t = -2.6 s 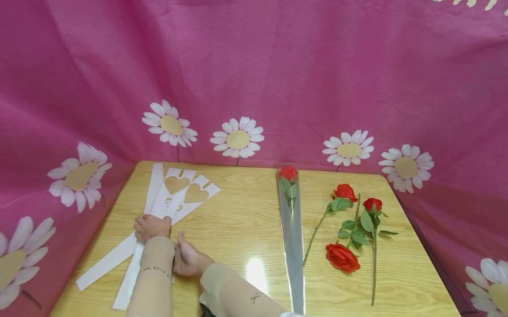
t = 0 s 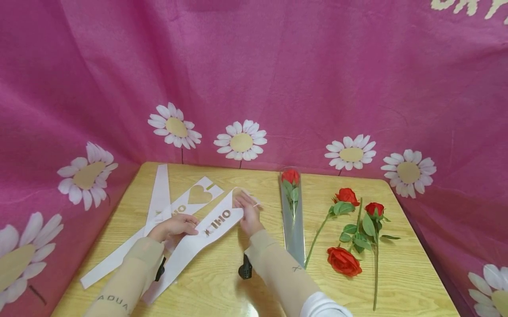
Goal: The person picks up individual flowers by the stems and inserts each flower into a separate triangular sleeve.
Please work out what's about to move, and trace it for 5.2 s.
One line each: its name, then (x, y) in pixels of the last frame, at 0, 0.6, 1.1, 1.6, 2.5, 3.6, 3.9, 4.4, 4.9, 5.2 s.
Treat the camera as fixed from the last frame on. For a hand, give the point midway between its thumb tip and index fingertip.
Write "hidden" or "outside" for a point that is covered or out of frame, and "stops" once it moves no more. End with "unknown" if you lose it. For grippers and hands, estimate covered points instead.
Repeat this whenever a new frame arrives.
white triangular flower sleeve with heart window: (213, 225) (224, 223) (237, 219) (248, 226) (232, 229) (230, 233) (228, 235) (229, 236) (248, 235) (249, 235)
left hand: (204, 227) (212, 224) (223, 216) (238, 216) (273, 209) (262, 214) (261, 215) stops
right hand: (243, 195) (274, 190) (294, 197) (300, 211) (275, 218) (281, 216) (283, 218) (286, 218) (343, 221) (351, 239)

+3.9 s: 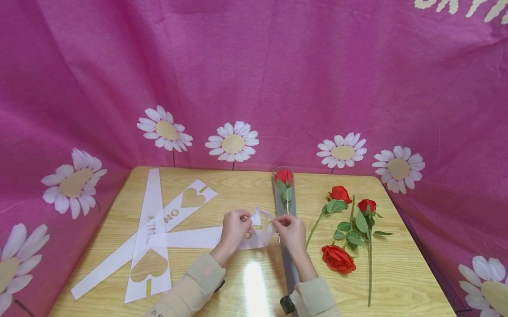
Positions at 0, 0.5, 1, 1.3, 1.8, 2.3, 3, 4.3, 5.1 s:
white triangular flower sleeve with heart window: (222, 238) (222, 239) (242, 237) (243, 237) (242, 237) (242, 237) (242, 237) (242, 236) (227, 237)
large open red rose with leafy stem: (345, 243) (345, 243) (345, 243) (345, 243) (343, 249) (344, 249) (334, 225) (348, 199) (344, 203)
right hand: (276, 218) (279, 218) (336, 219) (344, 236) (340, 244) (342, 246) (338, 224) (355, 191) (343, 191)

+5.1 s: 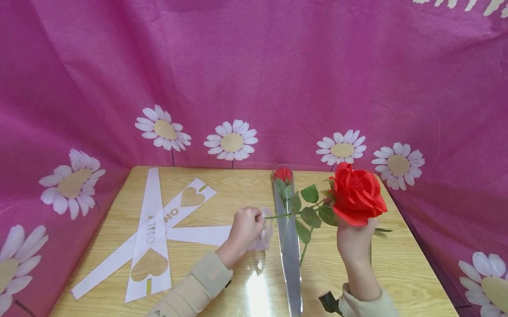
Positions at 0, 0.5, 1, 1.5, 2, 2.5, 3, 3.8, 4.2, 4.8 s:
white triangular flower sleeve with heart window: (226, 236) (228, 237) (228, 239) (228, 239) (228, 241) (227, 239) (226, 239) (227, 234) (227, 238) (249, 236)
large open red rose with leafy stem: (335, 202) (312, 204) (309, 202) (301, 205) (293, 209) (285, 213) (284, 217) (287, 219) (285, 216) (284, 198)
left hand: (262, 219) (270, 214) (271, 212) (271, 208) (271, 206) (270, 204) (273, 203) (277, 205) (275, 204) (266, 191)
right hand: (341, 189) (313, 195) (307, 199) (298, 202) (292, 208) (288, 214) (285, 217) (288, 219) (291, 216) (300, 194)

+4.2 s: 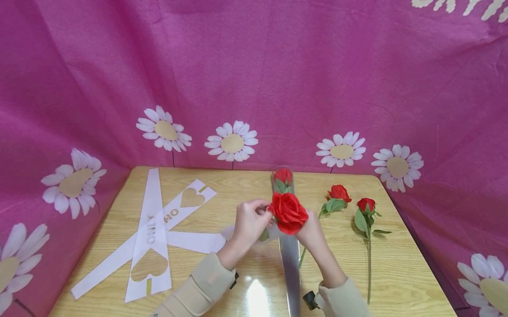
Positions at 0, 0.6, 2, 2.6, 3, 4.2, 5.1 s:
white triangular flower sleeve with heart window: (228, 238) (250, 236) (261, 228) (262, 229) (254, 230) (239, 231) (244, 231)
large open red rose with leafy stem: (285, 217) (284, 198) (282, 187) (275, 189) (273, 190) (263, 208) (267, 208)
left hand: (275, 205) (267, 192) (267, 183) (268, 182) (269, 181) (272, 183) (276, 181)
right hand: (291, 217) (300, 195) (296, 185) (284, 187) (275, 195) (272, 204) (267, 224)

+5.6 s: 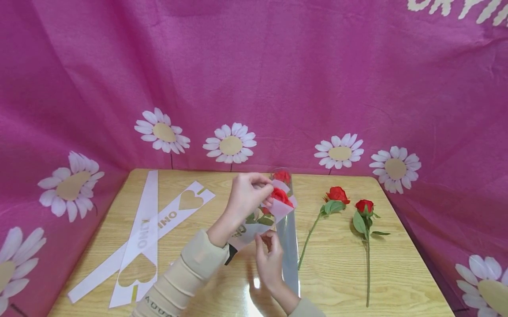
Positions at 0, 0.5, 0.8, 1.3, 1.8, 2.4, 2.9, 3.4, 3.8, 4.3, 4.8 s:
white triangular flower sleeve with heart window: (245, 232) (243, 231) (245, 227) (248, 225) (252, 223) (258, 220) (261, 220) stops
large open red rose with leafy stem: (268, 210) (272, 208) (273, 201) (268, 195) (262, 190) stops
left hand: (274, 184) (265, 194) (251, 205) (249, 210) (249, 212) (251, 213) (254, 214) (256, 215) (255, 215) (241, 211) (202, 205)
right hand: (261, 232) (264, 229) (269, 222) (271, 210) (270, 203) (267, 203) (265, 205) (270, 204) (270, 204) (256, 207) (230, 217)

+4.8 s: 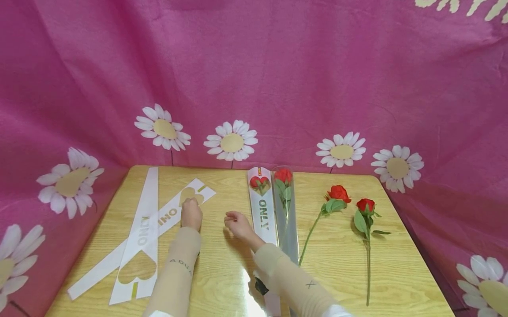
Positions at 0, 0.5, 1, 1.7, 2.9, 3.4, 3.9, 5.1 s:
white triangular flower sleeve with heart window: (164, 219) (164, 219) (165, 218) (172, 222) (189, 234) (198, 232) (210, 234) (237, 249)
left hand: (202, 203) (181, 200) (180, 205) (186, 209) (211, 215) (219, 205) (234, 205) (279, 227)
right hand: (230, 215) (218, 215) (215, 209) (215, 210) (217, 212) (229, 212) (257, 205) (279, 230)

